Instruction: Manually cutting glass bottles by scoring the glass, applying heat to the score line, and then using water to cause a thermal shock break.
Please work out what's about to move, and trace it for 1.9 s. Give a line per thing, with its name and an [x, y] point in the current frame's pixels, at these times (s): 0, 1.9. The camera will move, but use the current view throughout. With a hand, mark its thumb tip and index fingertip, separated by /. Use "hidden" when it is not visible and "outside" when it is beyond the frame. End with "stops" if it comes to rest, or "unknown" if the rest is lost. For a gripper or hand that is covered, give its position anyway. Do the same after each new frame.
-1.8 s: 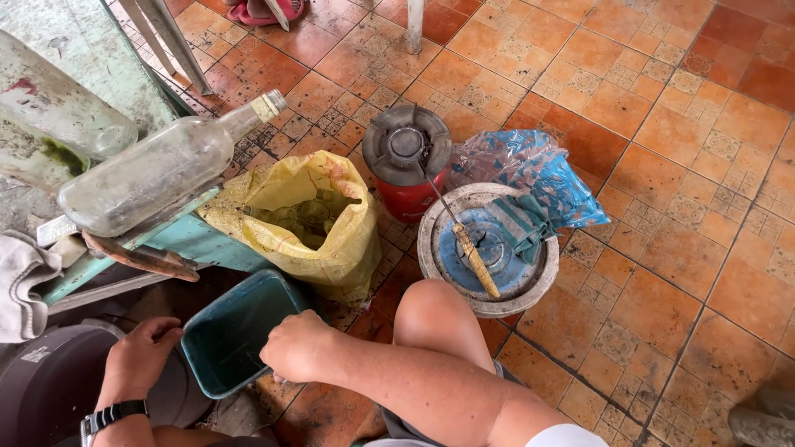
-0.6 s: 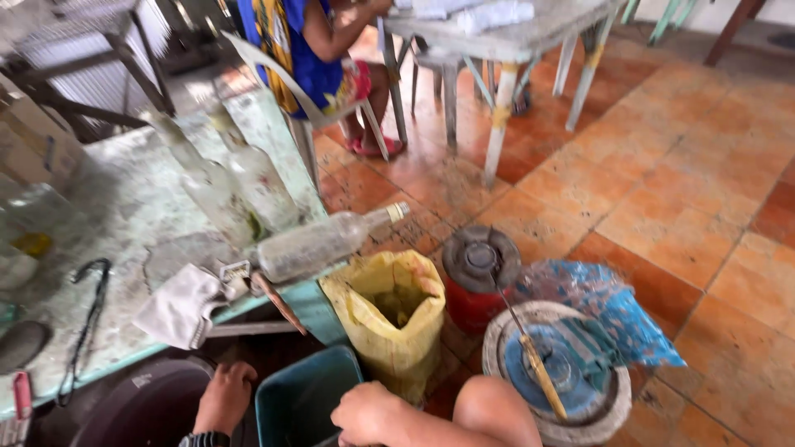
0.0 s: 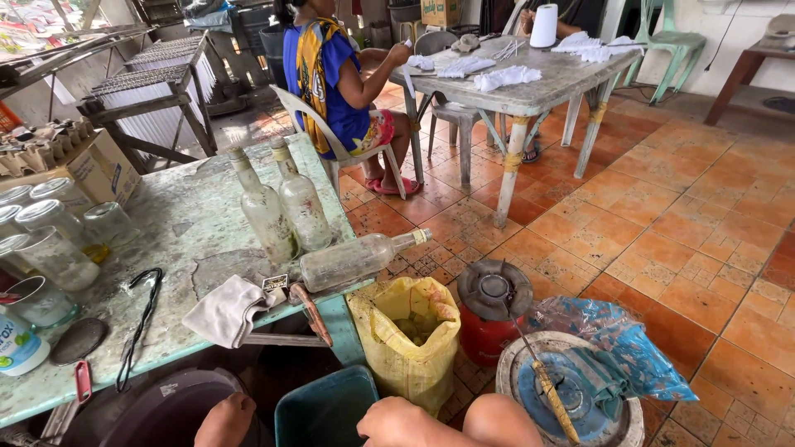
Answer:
left hand: [249, 402]/[251, 413] [265, 380]/[260, 404]
right hand: outside/[372, 440] [457, 379]/[452, 394]

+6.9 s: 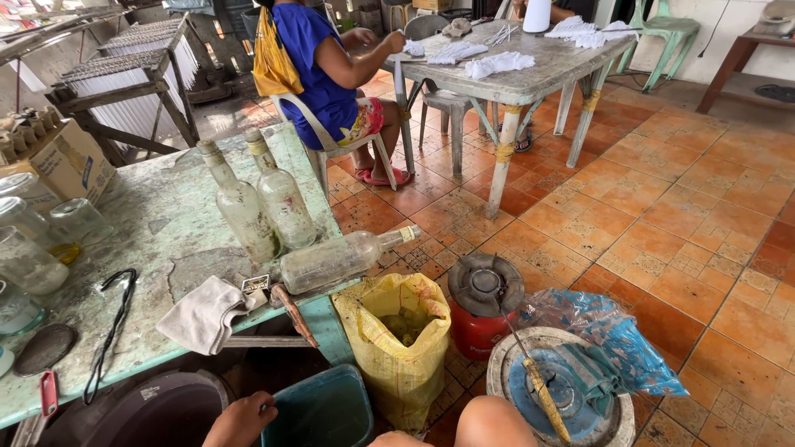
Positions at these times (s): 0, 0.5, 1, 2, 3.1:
left hand: [275, 408]/[273, 409] [257, 406]/[255, 404] [259, 396]/[251, 410] [264, 392]/[269, 388] [260, 382]/[264, 385]

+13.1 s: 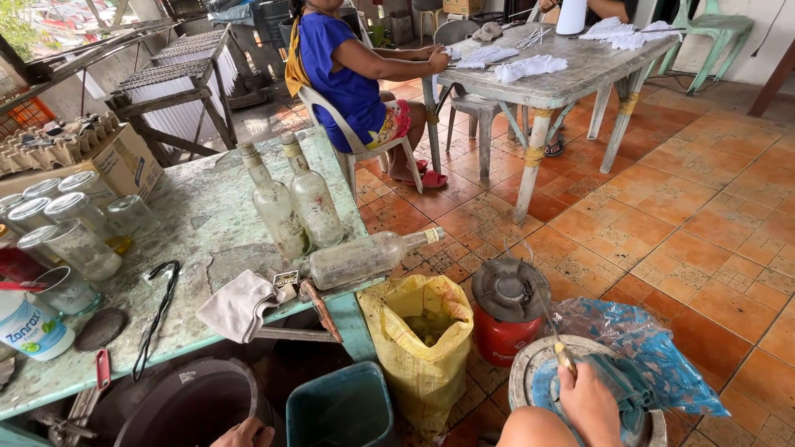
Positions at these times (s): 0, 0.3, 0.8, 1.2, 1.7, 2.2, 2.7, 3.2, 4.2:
metal loop rod with wooden handle: [550, 323] [524, 268] [461, 325] [416, 343] stops
left hand: [272, 428]/[265, 435] [279, 410]/[270, 401] [331, 291]/[325, 261] [354, 275]/[347, 234] [353, 277]/[345, 241] [353, 279]/[347, 250] [356, 277]/[353, 234] [347, 268]/[349, 235] [352, 280]/[346, 238]
right hand: [563, 367]/[572, 383] [528, 316]/[523, 328] [468, 352]/[452, 373] [429, 372]/[420, 397] [424, 371]/[421, 399] stops

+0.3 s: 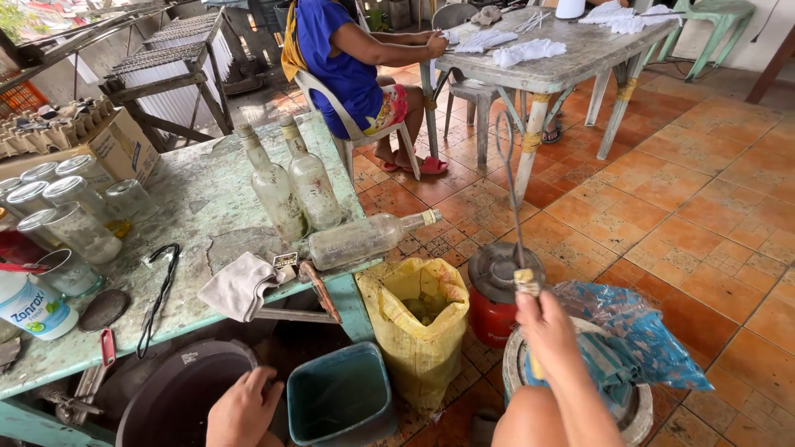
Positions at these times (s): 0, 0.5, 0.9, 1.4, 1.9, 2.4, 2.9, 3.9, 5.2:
metal loop rod with wooden handle: [519, 248] [457, 304] [414, 322] stops
left hand: [281, 387]/[272, 379] [331, 270]/[325, 242] [353, 256]/[346, 217] [353, 259]/[343, 224] [352, 261]/[346, 232] [355, 259]/[352, 216] [347, 250]/[348, 217] [352, 261]/[345, 220] [351, 261]/[344, 227]
right hand: [523, 294]/[517, 306] [464, 329]/[449, 350] [426, 349]/[418, 373] stops

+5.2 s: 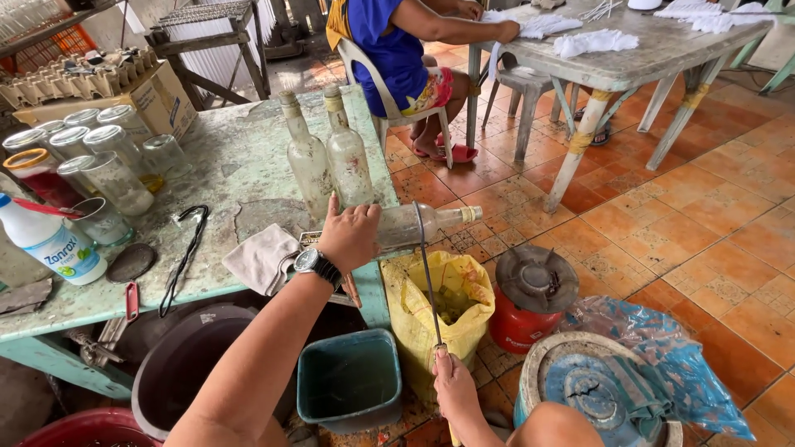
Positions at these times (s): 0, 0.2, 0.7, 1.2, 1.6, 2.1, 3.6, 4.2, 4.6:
left hand: [380, 249]/[377, 212] [376, 249]/[376, 205] [381, 248]/[378, 205] [369, 235]/[377, 206] [371, 240]/[377, 207] [380, 246]/[377, 203] [371, 241]/[373, 208] [368, 233]/[376, 207] [364, 265]/[371, 208]

